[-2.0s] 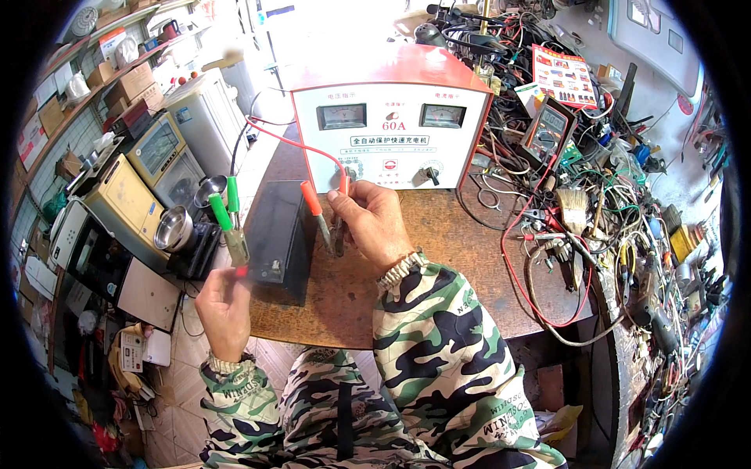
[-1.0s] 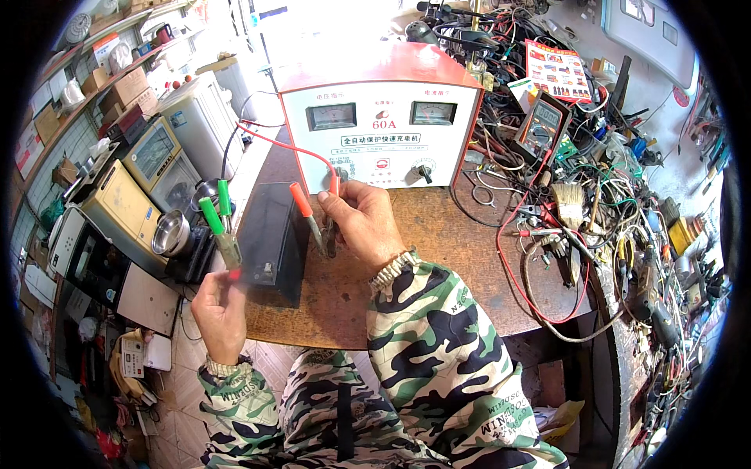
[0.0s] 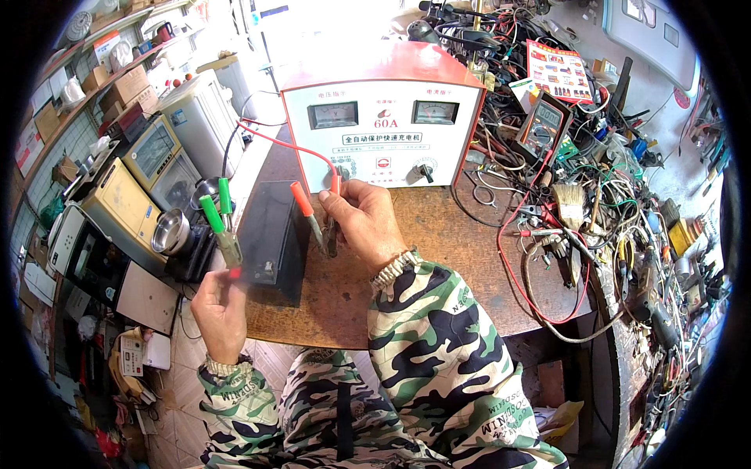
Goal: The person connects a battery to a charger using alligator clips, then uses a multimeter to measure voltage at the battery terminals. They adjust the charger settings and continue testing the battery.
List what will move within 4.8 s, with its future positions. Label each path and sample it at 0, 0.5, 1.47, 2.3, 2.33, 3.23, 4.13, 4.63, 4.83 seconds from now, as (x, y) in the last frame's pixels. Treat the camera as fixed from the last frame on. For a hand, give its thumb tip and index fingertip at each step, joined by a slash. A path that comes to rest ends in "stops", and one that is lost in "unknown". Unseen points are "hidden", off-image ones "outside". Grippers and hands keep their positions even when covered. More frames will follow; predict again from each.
red-handled alligator clip: (318, 216) (319, 217) (323, 216) (337, 206) (332, 208) (334, 211) (334, 209) (323, 211) (332, 206)
green-handled alligator clip: (223, 225) (223, 225) (223, 225) (234, 219) (230, 220) (222, 210) (255, 232) (246, 231) (246, 231)
left hand: (240, 279)/(238, 275) (242, 278)/(238, 275) (238, 282)/(237, 273) (210, 201)/(227, 197) (214, 199)/(229, 194) (214, 170)/(236, 178) (259, 191)/(273, 203) (217, 192)/(240, 196) (203, 205)/(225, 205)
right hand: (325, 195)/(323, 202) (325, 194)/(322, 202) (327, 196)/(325, 205) (342, 185)/(339, 196) (340, 186)/(338, 198) (335, 188)/(336, 202) (337, 185)/(338, 201) (328, 186)/(331, 204) (331, 175)/(329, 195)

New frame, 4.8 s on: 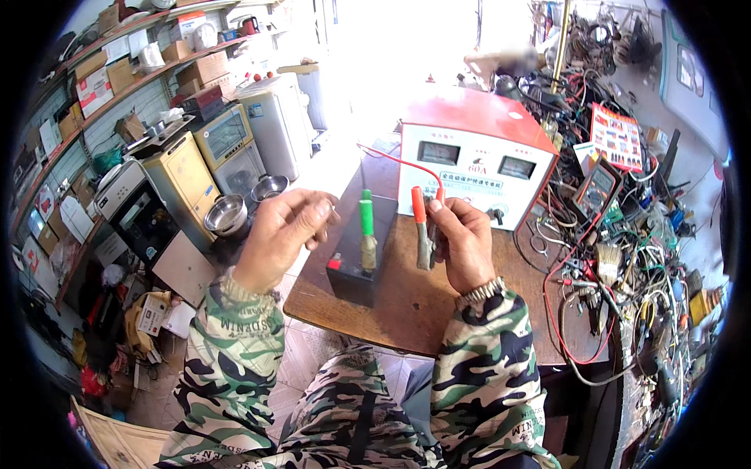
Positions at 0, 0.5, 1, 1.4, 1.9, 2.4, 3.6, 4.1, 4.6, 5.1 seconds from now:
red-handled alligator clip: (426, 226) (295, 265) (294, 280) (297, 291) (303, 222) (337, 210) (327, 218) (323, 203) (334, 216) (332, 216)
left hand: (322, 200)/(334, 205) (267, 279)/(294, 225) (249, 258)/(305, 243) (256, 269)/(314, 252) (276, 186)/(302, 188) (329, 167)/(337, 179) (318, 183)/(336, 183) (308, 163)/(327, 169) (327, 177)/(343, 185) (308, 216)/(327, 202)
right hand: (431, 202)/(425, 217) (303, 243)/(320, 246) (295, 259)/(303, 265) (296, 269)/(301, 268) (409, 305)/(409, 308) (411, 308)/(411, 313) stops

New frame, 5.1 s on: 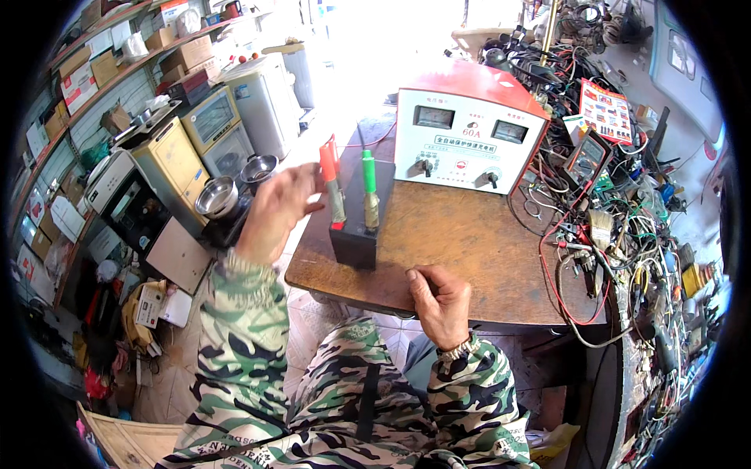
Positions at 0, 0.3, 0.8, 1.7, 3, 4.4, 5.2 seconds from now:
red-handled alligator clip: (332, 182) (332, 182) (329, 164) (352, 110) stops
green-handled alligator clip: (370, 191) (370, 191) (362, 173) (376, 117) stops
black rectangular battery: (360, 217) (360, 217) (352, 200) (369, 142) (370, 149) stops
left hand: (311, 180)/(328, 168) (373, 271)/(333, 213) (371, 236)/(336, 208) (381, 169)/(341, 152) (375, 174)/(329, 153) (375, 173)/(334, 154) (374, 174)/(335, 156)
right hand: (412, 275)/(412, 278) (411, 276)/(410, 277) (410, 279)/(411, 278) (405, 284)/(406, 281) (446, 212)/(453, 213) stops

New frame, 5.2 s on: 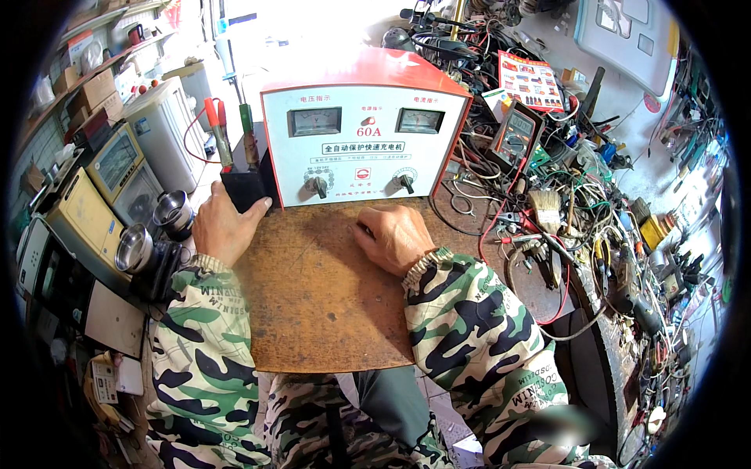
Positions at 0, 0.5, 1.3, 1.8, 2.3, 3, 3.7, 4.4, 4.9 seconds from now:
left hand: (263, 203)/(218, 190) (262, 203)/(217, 192) (266, 198)/(224, 187) (276, 199)/(233, 190) (267, 203)/(226, 195) (268, 206)/(226, 198) stops
right hand: (357, 227)/(369, 230) (355, 229)/(367, 230) (186, 458)/(173, 446) outside (362, 313)/(359, 294) (340, 248)/(354, 247) (333, 253)/(344, 248) stops

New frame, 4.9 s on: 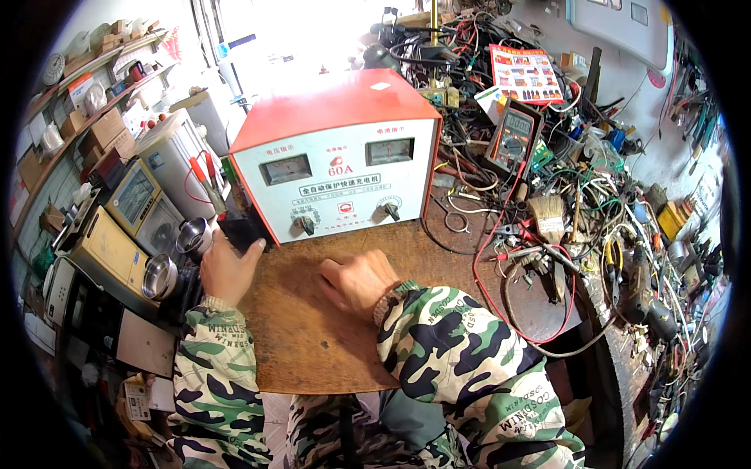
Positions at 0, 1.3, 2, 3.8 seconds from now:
right hand: (326, 281)/(335, 275) (332, 266)/(337, 258) (337, 263)/(347, 257) (342, 264)/(350, 258)

